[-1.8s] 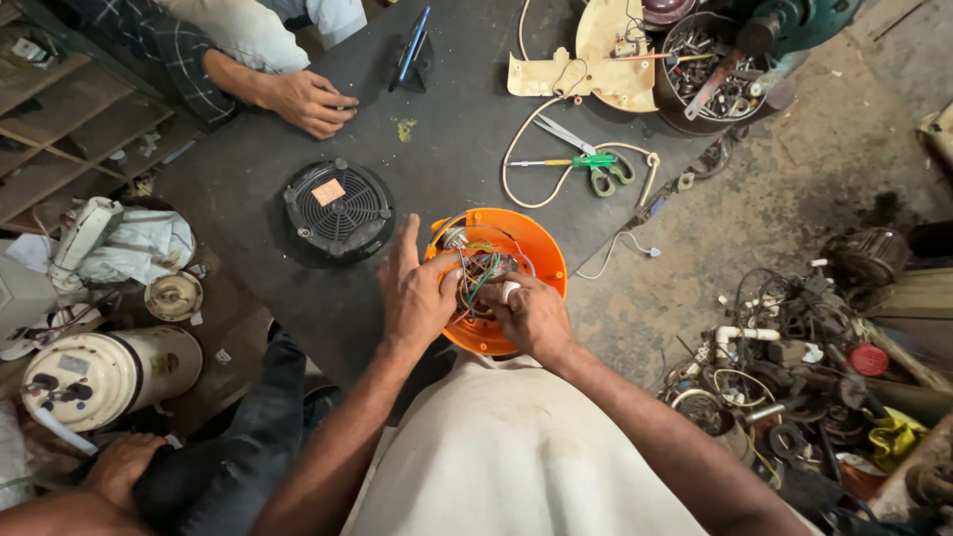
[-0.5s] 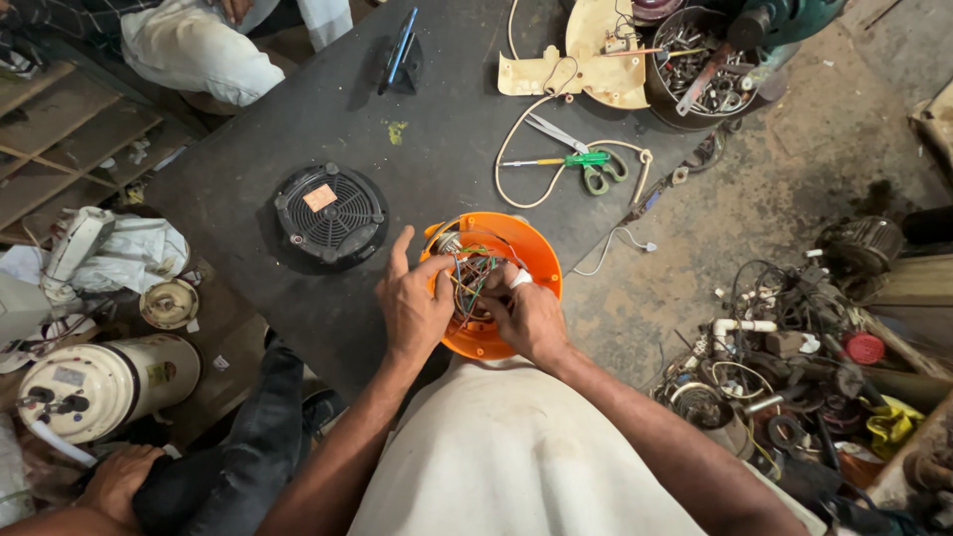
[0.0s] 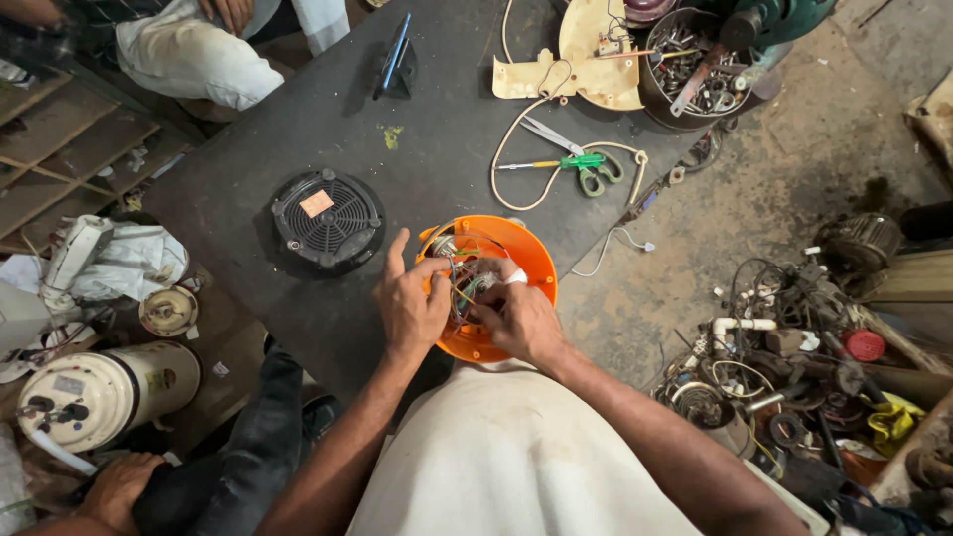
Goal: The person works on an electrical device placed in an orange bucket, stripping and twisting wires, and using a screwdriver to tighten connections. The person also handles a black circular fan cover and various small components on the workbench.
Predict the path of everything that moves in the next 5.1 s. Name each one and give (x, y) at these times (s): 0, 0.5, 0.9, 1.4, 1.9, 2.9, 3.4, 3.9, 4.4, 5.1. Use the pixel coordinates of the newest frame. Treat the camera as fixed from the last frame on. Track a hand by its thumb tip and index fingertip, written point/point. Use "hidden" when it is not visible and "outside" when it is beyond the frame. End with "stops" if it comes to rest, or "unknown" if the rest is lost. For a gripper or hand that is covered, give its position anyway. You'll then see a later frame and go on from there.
left hand: (442, 269)/(446, 256) (450, 276)/(446, 262) (450, 276)/(446, 257) (451, 275)/(443, 262) (453, 283)/(455, 263) (422, 311)/(417, 298) (448, 339)/(439, 333) (455, 345)/(441, 343) (443, 354)/(450, 346) (489, 299)/(481, 261)
right hand: (477, 311)/(482, 278) (482, 298)/(473, 261) (481, 308)/(459, 255) (481, 304)/(471, 265) (498, 312)/(491, 295) (498, 323)/(487, 316) (475, 333)/(468, 306) (492, 315)/(484, 296) (495, 324)/(473, 295) (504, 295)/(511, 220)

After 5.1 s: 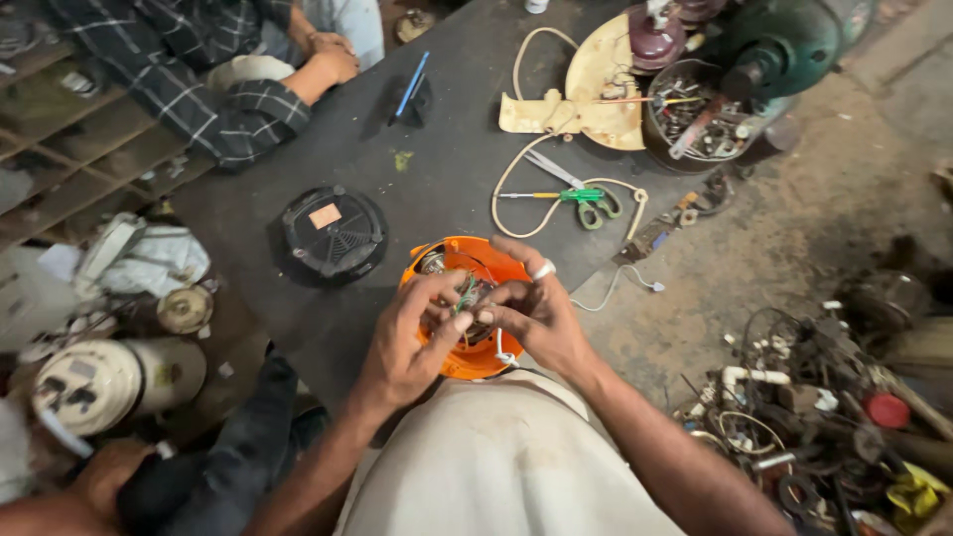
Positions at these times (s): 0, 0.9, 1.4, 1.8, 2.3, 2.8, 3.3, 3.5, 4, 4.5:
left hand: (462, 315)/(459, 279) (430, 361)/(425, 352) (413, 360)/(412, 354) (393, 327)/(393, 324) (389, 333)/(383, 328) (402, 328)/(397, 324) (401, 312)/(395, 311) (404, 331)/(407, 328) (401, 309)/(398, 304) (421, 304)/(431, 304)
right hand: (485, 316)/(497, 245) (461, 347)/(438, 323) (444, 344)/(433, 334) (394, 319)/(393, 320) (398, 312)/(401, 309) (407, 323)/(408, 321) (416, 336)/(413, 326) (432, 322)/(429, 314) (427, 343)/(422, 334) (435, 329)/(441, 330)

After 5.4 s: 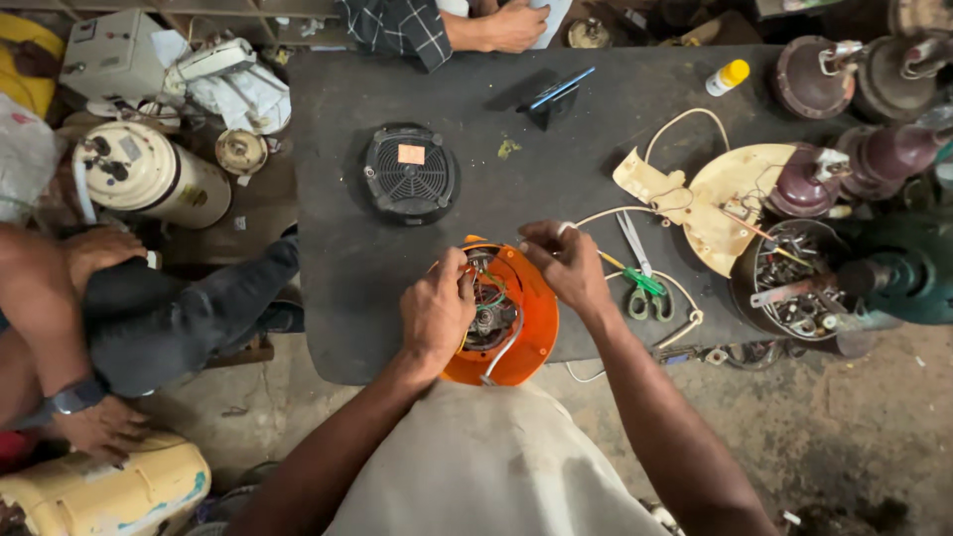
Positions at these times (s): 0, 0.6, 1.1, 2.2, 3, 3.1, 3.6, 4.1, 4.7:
left hand: (470, 265)/(463, 257) (469, 273)/(461, 260) (476, 272)/(464, 253) (480, 264)/(488, 229) (364, 295)/(346, 273) (355, 296)/(342, 279) (398, 296)/(395, 282) (447, 310)/(447, 296) (451, 306)/(457, 293)
right hand: (519, 239)/(517, 225) (502, 242)/(490, 234) (505, 246)/(490, 241) (507, 240)/(495, 233) (585, 285)/(580, 274) (586, 293)/(582, 284) (547, 337)/(546, 320) (514, 336)/(508, 314) (496, 274)/(504, 271)

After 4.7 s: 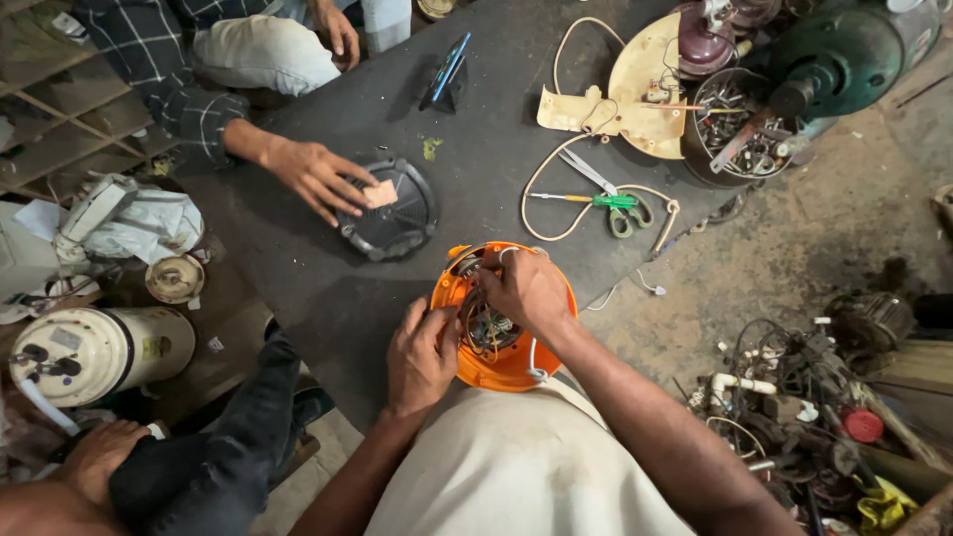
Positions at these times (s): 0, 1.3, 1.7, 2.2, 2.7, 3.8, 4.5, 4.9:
left hand: (456, 321)/(454, 305) (458, 321)/(453, 310) (458, 322)/(454, 309) (457, 320)/(454, 311) (459, 317)/(457, 306) (457, 301)/(452, 293) (452, 263)/(430, 233) (454, 221)/(470, 216)
right hand: (479, 270)/(484, 261) (481, 265)/(480, 276) (479, 262)/(474, 270) (479, 262)/(475, 269) (483, 257)/(480, 267) (483, 264)/(477, 253) (488, 254)/(484, 241) (477, 275)/(473, 263)

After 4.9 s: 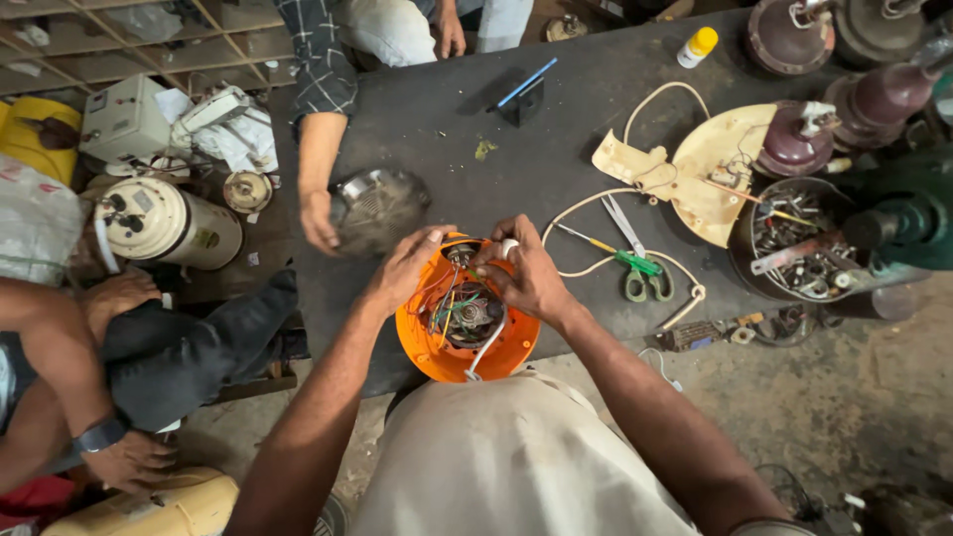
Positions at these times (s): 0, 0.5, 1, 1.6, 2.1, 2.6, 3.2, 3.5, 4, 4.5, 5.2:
green and yellow screwdriver: (610, 250) (610, 250) (610, 250) (610, 250) (610, 250) (610, 250) (610, 250) (610, 250) (613, 250) (619, 245) (558, 276)
left hand: (456, 206)/(480, 212) (449, 207)/(479, 203) (448, 209)/(469, 203) (453, 240)/(458, 216) (456, 242)/(464, 223) (457, 241)/(462, 221) (460, 243)/(461, 222) (462, 242)/(463, 225) (481, 295)/(464, 280) (478, 278)/(462, 275) (473, 278)/(462, 278)
right hand: (463, 265)/(462, 252) (461, 281)/(461, 265) (492, 267)/(496, 244) (467, 249)/(475, 239) (464, 258)/(477, 248) (471, 249)/(488, 241) (483, 254)/(495, 245) (476, 249)/(502, 231) (598, 243)/(624, 219) (617, 248)/(612, 220) (585, 283)/(568, 261)

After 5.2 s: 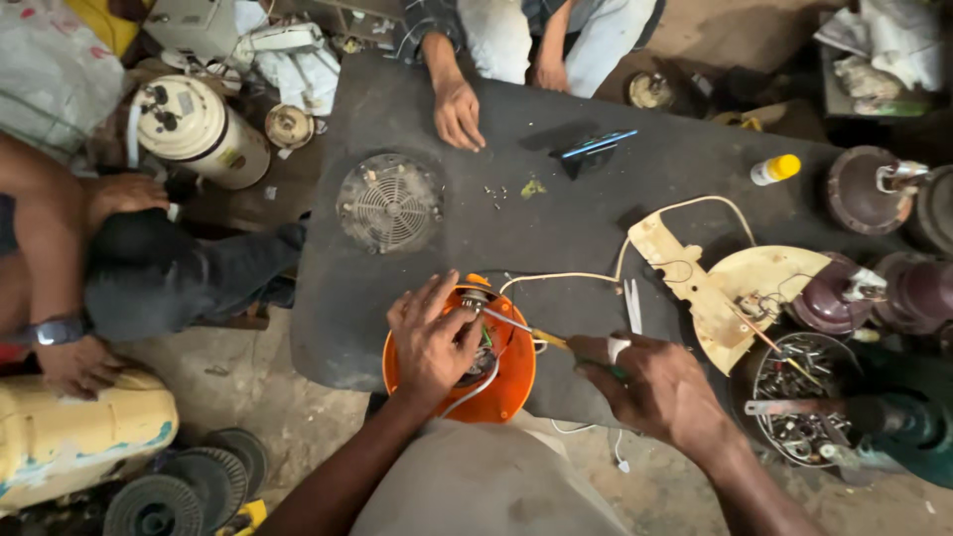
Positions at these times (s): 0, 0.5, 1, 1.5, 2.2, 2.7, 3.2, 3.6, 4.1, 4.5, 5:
green and yellow screwdriver: (563, 344) (564, 331) (566, 295) (554, 332) (565, 300) (558, 335) (547, 342) (551, 317) (562, 283) (586, 271) (592, 341)
left hand: (480, 317)/(470, 314) (481, 321)/(471, 318) (480, 323)/(470, 323) (480, 320)/(472, 323) (484, 323)/(476, 321) (480, 318)/(473, 318) (479, 316)/(477, 315) (475, 318)/(473, 322) (469, 321)/(470, 321) (470, 326)/(462, 320) (437, 342)/(432, 305)
right hand: (590, 373)/(581, 344) (586, 353)/(571, 328) (579, 300)/(566, 285) (599, 365)/(557, 326) (577, 305)/(561, 293) (587, 352)/(563, 327) (580, 374)/(547, 339) (575, 329)/(548, 315) (565, 281)/(557, 284) (595, 269)/(576, 265) (580, 323)/(590, 301)

